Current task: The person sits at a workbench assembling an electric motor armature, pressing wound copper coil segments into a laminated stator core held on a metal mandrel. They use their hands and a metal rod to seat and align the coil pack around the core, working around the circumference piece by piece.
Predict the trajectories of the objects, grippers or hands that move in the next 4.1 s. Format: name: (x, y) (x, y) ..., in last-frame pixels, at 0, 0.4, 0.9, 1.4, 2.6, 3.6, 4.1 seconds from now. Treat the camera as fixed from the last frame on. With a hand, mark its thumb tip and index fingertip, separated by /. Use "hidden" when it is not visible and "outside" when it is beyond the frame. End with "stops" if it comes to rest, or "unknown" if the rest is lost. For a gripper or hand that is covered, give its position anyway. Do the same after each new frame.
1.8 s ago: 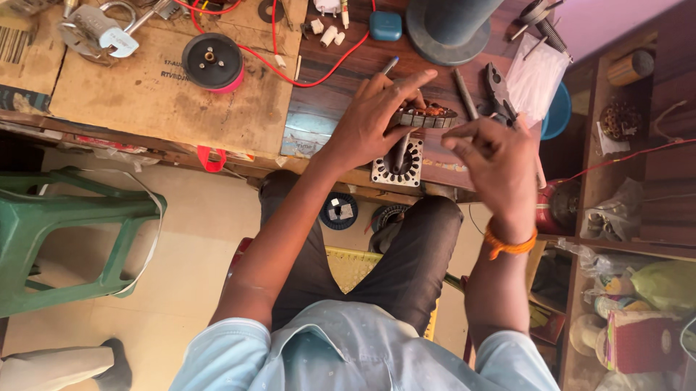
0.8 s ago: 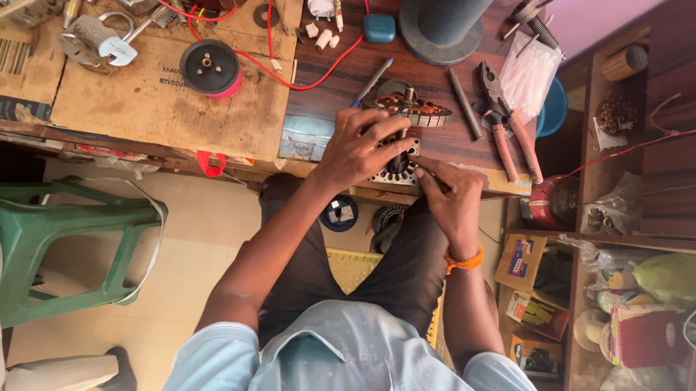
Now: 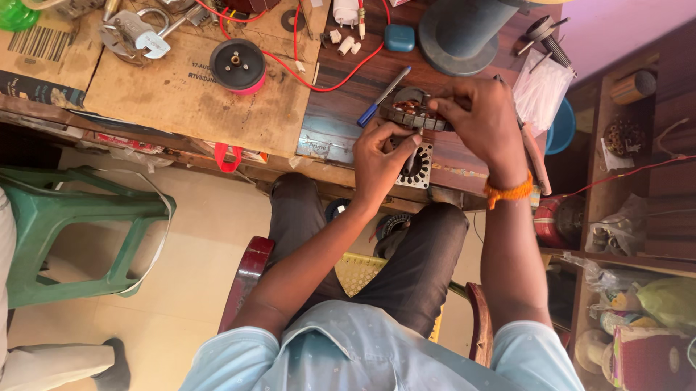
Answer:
round motor stator with copper coils on a shaft: (415, 116) (429, 116) (431, 121) (431, 119) (427, 116) stops
left hand: (417, 138)/(412, 137) (427, 140)/(428, 120) (424, 134)/(431, 79) (419, 133)/(442, 117) (422, 138)/(412, 137) (406, 151)/(433, 141) (418, 156)/(419, 150)
right hand: (436, 102)/(440, 99) (460, 90)/(464, 85) (458, 137)/(463, 136) (427, 164)/(430, 156) (452, 87)/(455, 81) (424, 162)/(427, 156) (446, 150)/(451, 143)

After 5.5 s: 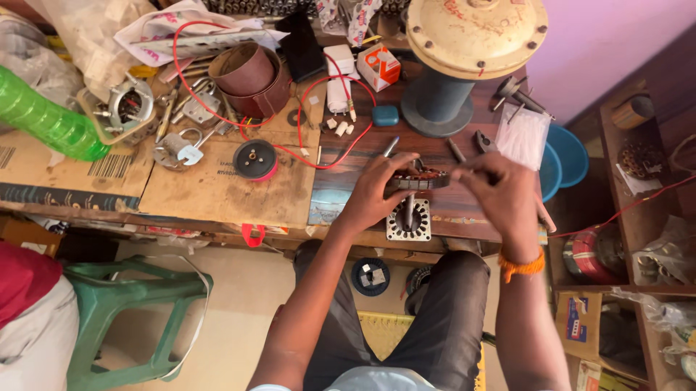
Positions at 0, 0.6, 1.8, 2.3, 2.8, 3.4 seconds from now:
left hand: (415, 194)/(418, 153) (414, 199)/(424, 175) (411, 208)/(407, 205) (409, 199)/(403, 201) (417, 196)/(422, 157) (412, 189)/(407, 160)
right hand: (455, 173)/(463, 168) (418, 221)/(417, 213) (431, 203)/(433, 195) (426, 158)/(431, 152) (460, 172)/(466, 170) (416, 221)/(414, 211)

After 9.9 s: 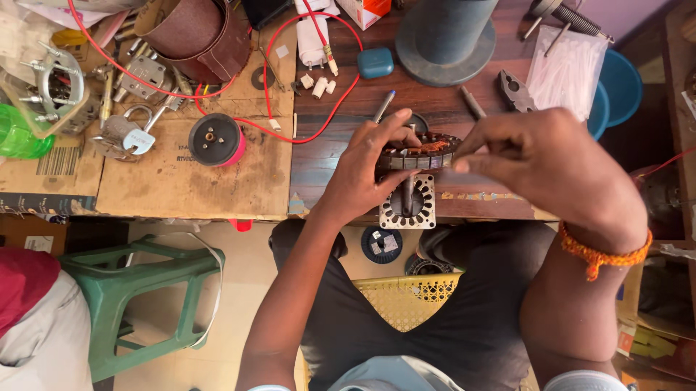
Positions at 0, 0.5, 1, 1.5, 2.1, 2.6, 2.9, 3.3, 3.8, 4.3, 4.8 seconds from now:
left hand: (416, 174)/(411, 108) (422, 186)/(437, 165) (415, 180)/(413, 177) (413, 167)/(411, 168) (403, 169)/(384, 169) (404, 170)/(400, 111) (407, 176)/(424, 132) (421, 200)/(423, 189) (416, 181)/(416, 181) (418, 175)/(410, 171) (421, 172)/(414, 104)
right hand: (464, 162)/(463, 152) (437, 209)/(435, 201) (418, 145)/(423, 134) (427, 124)/(430, 119) (430, 112)/(435, 105) (444, 160)/(444, 142) (448, 194)/(443, 187) (434, 221)/(429, 203) (424, 131)/(427, 123) (444, 106)/(450, 100) (450, 165)/(452, 150)

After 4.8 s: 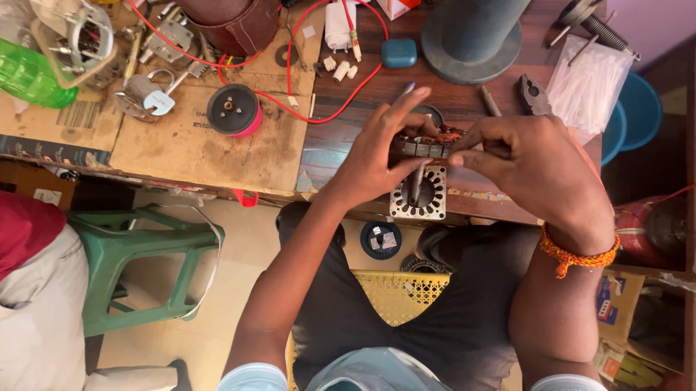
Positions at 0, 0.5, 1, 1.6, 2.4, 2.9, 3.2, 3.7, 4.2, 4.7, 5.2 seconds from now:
round motor stator with copper coils on a shaft: (428, 144) (430, 140) (427, 138) (434, 136) (439, 140) (435, 134) (435, 134) (434, 133) (443, 139) (437, 139) (434, 136)
left hand: (428, 166)/(430, 95) (425, 170)/(449, 161) (434, 177)/(431, 172) (428, 160)/(428, 163) (434, 157)/(421, 87) (435, 179)/(449, 167) (442, 172)/(428, 170) (437, 157)/(423, 159) (449, 151)/(469, 111) (448, 158)/(471, 100) (439, 172)/(432, 167)
right hand: (459, 161)/(462, 146) (448, 210)/(442, 195) (442, 134)/(450, 122) (451, 111)/(455, 105) (480, 168)/(480, 157) (460, 207)/(459, 195) (471, 157)/(466, 145) (463, 108)/(460, 102) (503, 114)/(509, 107) (461, 175)/(457, 167) (456, 179)/(451, 165)

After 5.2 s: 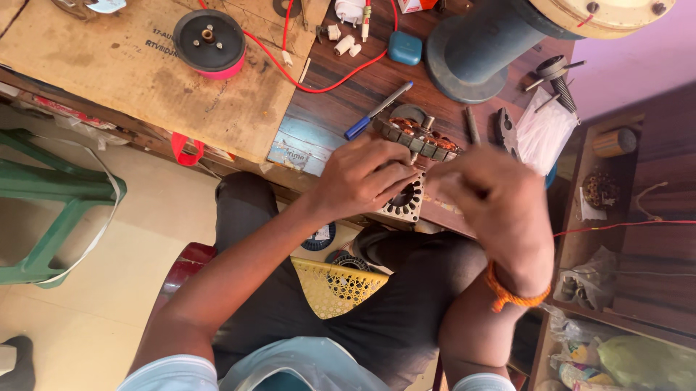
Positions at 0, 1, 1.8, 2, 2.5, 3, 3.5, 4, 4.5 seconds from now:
left hand: (411, 178)/(407, 171) (406, 174)/(430, 159) (400, 172)/(435, 154) (404, 185)/(413, 182) (403, 175)/(398, 171) (407, 166)/(401, 158) (407, 165)/(437, 108) (403, 173)/(425, 140) (437, 130)/(414, 134)
right hand: (434, 188)/(433, 174) (478, 119)/(484, 117) (418, 200)/(412, 189) (422, 211)/(420, 200) (425, 143)/(430, 133) (446, 121)/(451, 116) (452, 166)/(460, 159) (446, 142)/(455, 136) (439, 178)/(444, 167)

